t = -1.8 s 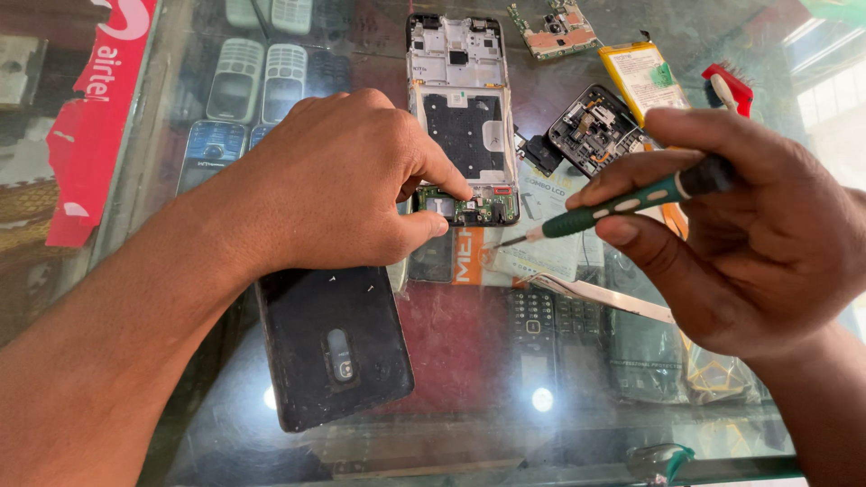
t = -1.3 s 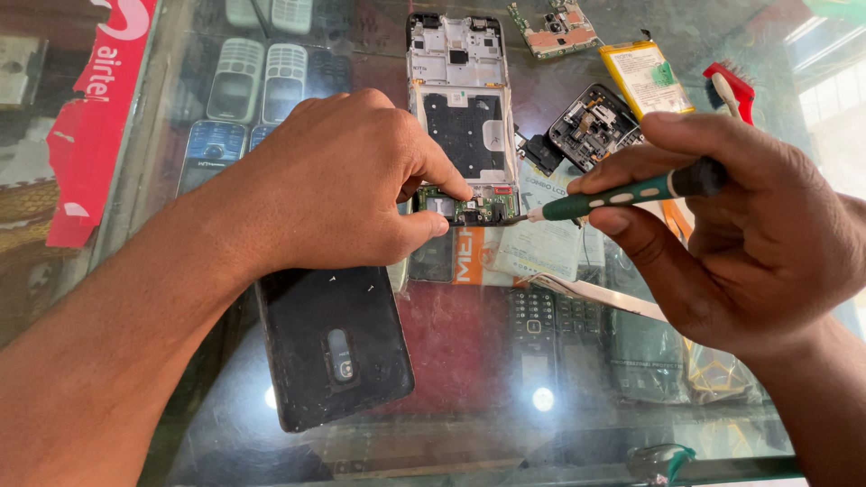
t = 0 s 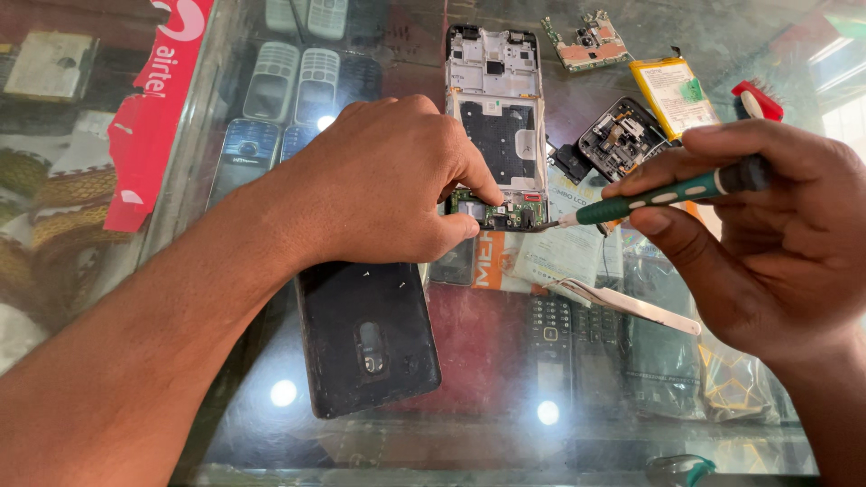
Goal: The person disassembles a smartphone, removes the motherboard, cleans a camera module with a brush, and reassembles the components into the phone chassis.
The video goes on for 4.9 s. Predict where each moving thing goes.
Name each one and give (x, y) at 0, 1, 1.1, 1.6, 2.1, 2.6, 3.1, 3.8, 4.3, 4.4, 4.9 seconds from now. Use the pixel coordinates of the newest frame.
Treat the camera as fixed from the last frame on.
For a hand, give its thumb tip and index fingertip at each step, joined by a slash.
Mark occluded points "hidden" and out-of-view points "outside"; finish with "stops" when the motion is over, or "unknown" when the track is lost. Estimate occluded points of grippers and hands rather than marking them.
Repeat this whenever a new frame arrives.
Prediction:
green precision screwdriver: (656, 198) (656, 210) (650, 211) (656, 213) (652, 205) (631, 209) (633, 206) (586, 158) (535, 143) (544, 151) (549, 158)
right hand: (650, 216)/(707, 131) (644, 225)/(690, 140) (640, 226)/(685, 142) (645, 226)/(692, 141) (645, 221)/(696, 138) (634, 219)/(695, 170) (634, 215)/(697, 167) (581, 173)/(661, 81) (531, 161)/(602, 58) (550, 172)/(601, 75) (518, 189)/(604, 58)

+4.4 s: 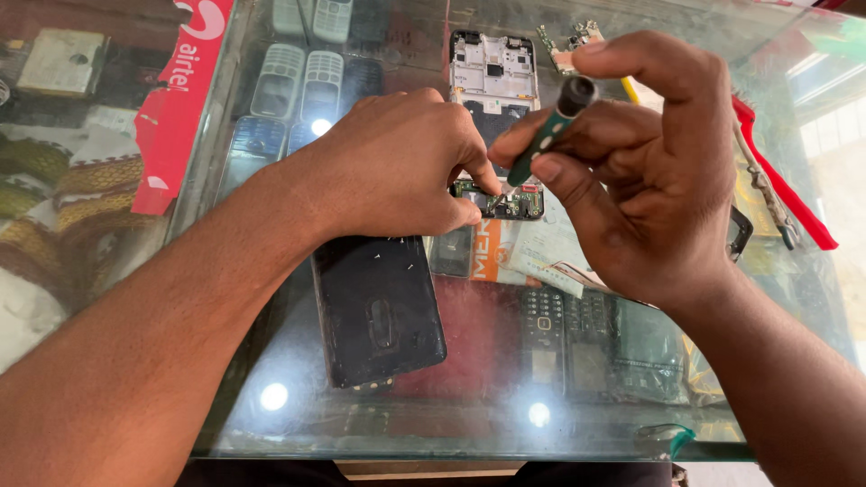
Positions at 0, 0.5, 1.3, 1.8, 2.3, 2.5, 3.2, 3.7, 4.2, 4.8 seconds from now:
green precision screwdriver: (541, 142) (546, 147) (604, 118) (594, 128) (598, 137) (614, 122) (606, 123) (622, 106) stops
right hand: (547, 162)/(593, 72) (518, 177)/(595, 56) (593, 135)/(664, 53) (584, 142)/(660, 67) (574, 157)/(644, 61) (562, 154)/(641, 63) (566, 148)/(633, 65) (584, 131)/(655, 55) (583, 134)/(653, 63) (588, 137)/(654, 64)

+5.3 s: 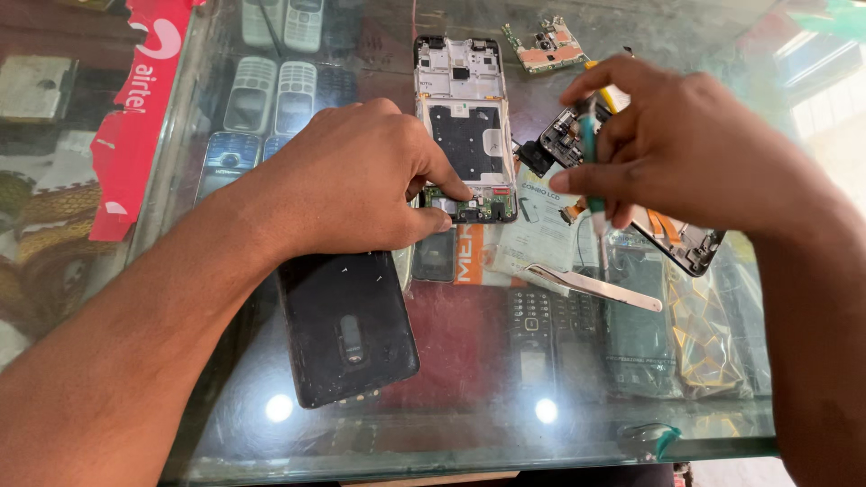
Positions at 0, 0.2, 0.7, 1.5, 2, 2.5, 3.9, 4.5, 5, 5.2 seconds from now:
green precision screwdriver: (594, 196) (569, 216) (554, 246) (560, 251) stops
small black speaker module: (533, 156) (533, 156) (533, 156) (529, 156) (536, 139) (515, 127) (532, 106) (526, 99) stops
open phone chassis with green board: (465, 129) (465, 131) (464, 133) (459, 141) (456, 139) (443, 144) (452, 141) (462, 148) (475, 155) (479, 156)
black phone back cover: (346, 318) (346, 318) (346, 318) (346, 318) (346, 318) (346, 318) (359, 299) (375, 308) (388, 315) (388, 315)
left hand: (426, 221)/(455, 194) (427, 220)/(456, 195) (424, 226)/(454, 193) (425, 241)/(438, 195) (427, 228)/(427, 182) (413, 238)/(419, 192) (340, 174)/(390, 162) (367, 183)/(408, 172) (352, 191)/(408, 182) (411, 208)/(420, 192)
right hand: (558, 182)/(582, 117) (527, 204)/(549, 146) (533, 187)/(544, 166) (556, 184)/(534, 141) (553, 164)/(546, 134) (558, 137)/(554, 131) (547, 139)/(568, 128) (567, 105)/(561, 92) (565, 115)/(558, 87) (561, 119)/(551, 91)

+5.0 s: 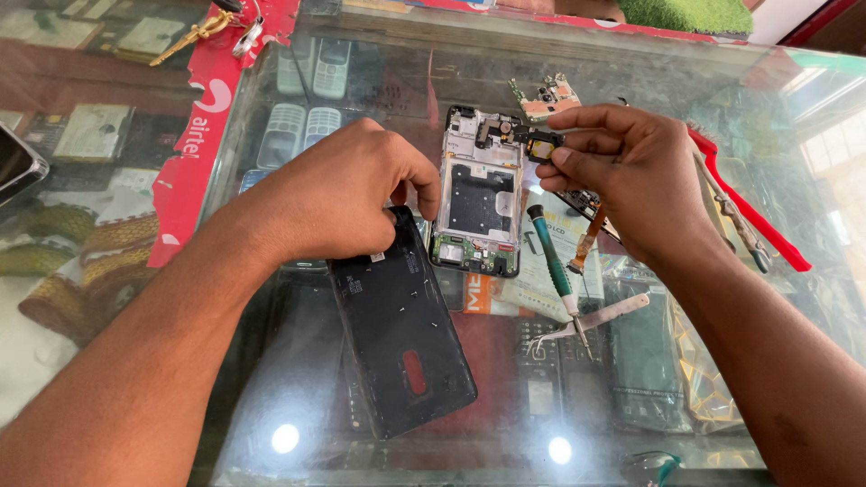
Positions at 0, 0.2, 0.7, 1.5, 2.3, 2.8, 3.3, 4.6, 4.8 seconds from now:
small black speaker module: (524, 139) (521, 141) (511, 148) (512, 147) (510, 158) (515, 170) (516, 177) (485, 190) (491, 188)
cream toothbrush with blue bristles: (725, 203) (725, 203) (725, 203) (725, 203) (725, 203) (725, 203) (725, 203) (724, 170) (721, 170)
open phone chassis with green board: (480, 189) (483, 191) (484, 190) (488, 172) stops
left hand: (369, 222)/(420, 214) (422, 237)/(431, 223) (414, 235)/(439, 229) (445, 196)/(460, 189) (459, 146)/(473, 132) (476, 179)/(488, 164) (484, 187)/(497, 169) (472, 204)/(493, 159) (477, 206)/(498, 159)
right hand: (561, 153)/(553, 129) (557, 157)/(547, 132) (546, 166)/(537, 142) (556, 151)/(543, 129) (543, 182)/(537, 139) (551, 179)/(548, 152) (549, 172)/(553, 156) (712, 186)/(728, 168) (711, 190)/(724, 174)

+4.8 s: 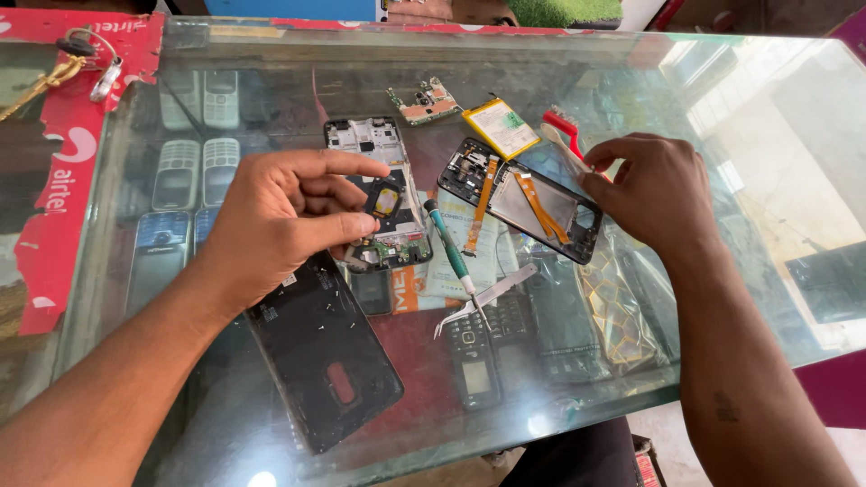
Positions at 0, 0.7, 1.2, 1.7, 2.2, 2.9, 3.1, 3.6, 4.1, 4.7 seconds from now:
small black speaker module: (382, 206) (394, 216) (396, 211) (401, 218) (401, 224) (401, 220) (399, 216) (399, 214) (406, 230) (406, 232)
cream toothbrush with blue bristles: (582, 165) (617, 147) (473, 231) (454, 214) (431, 246) (444, 209) (449, 214) (489, 205) (471, 231) (456, 253)
left hand: (369, 224)/(384, 178) (385, 239)/(394, 195) (388, 236)/(403, 186) (393, 246)/(406, 195) (390, 251)/(406, 198) (395, 250)/(408, 195) (391, 242)/(404, 189) (391, 241)/(399, 184) (401, 251)/(411, 196) (398, 253)/(412, 195)
right hand: (586, 181)/(595, 167) (622, 155)/(633, 151) (490, 233)/(476, 207) (481, 247)/(464, 217) (483, 250)/(461, 225) (473, 245)/(451, 215) (483, 243)/(462, 215) (515, 225)/(510, 194) (496, 250)/(489, 218) (487, 260)/(479, 225)

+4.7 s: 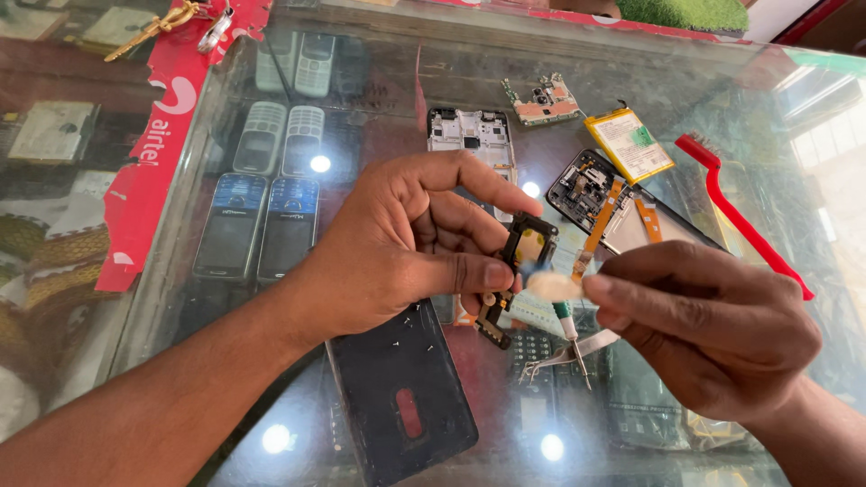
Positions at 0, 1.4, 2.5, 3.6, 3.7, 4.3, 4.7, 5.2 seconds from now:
small black speaker module: (522, 254) (519, 231) (512, 230) (542, 249) (546, 247) (552, 302) (527, 212) (524, 198)
cream toothbrush with blue bristles: (582, 289) (578, 246) (550, 274) (712, 233) (714, 235) (708, 276) (591, 257) (564, 270)
left hand: (511, 277)/(535, 210) (500, 231)/(519, 175) (487, 229)/(510, 180) (481, 259)/(532, 239) (469, 258)/(535, 228) (540, 314)/(535, 299) (505, 231)/(530, 158) (494, 216)/(525, 154)
right hand: (605, 296)/(608, 257) (595, 273)/(587, 232) (584, 296)/(565, 265) (605, 279)/(593, 229) (609, 271)/(598, 222) (602, 278)/(603, 246) (598, 287)/(595, 228) (584, 302)/(577, 257)

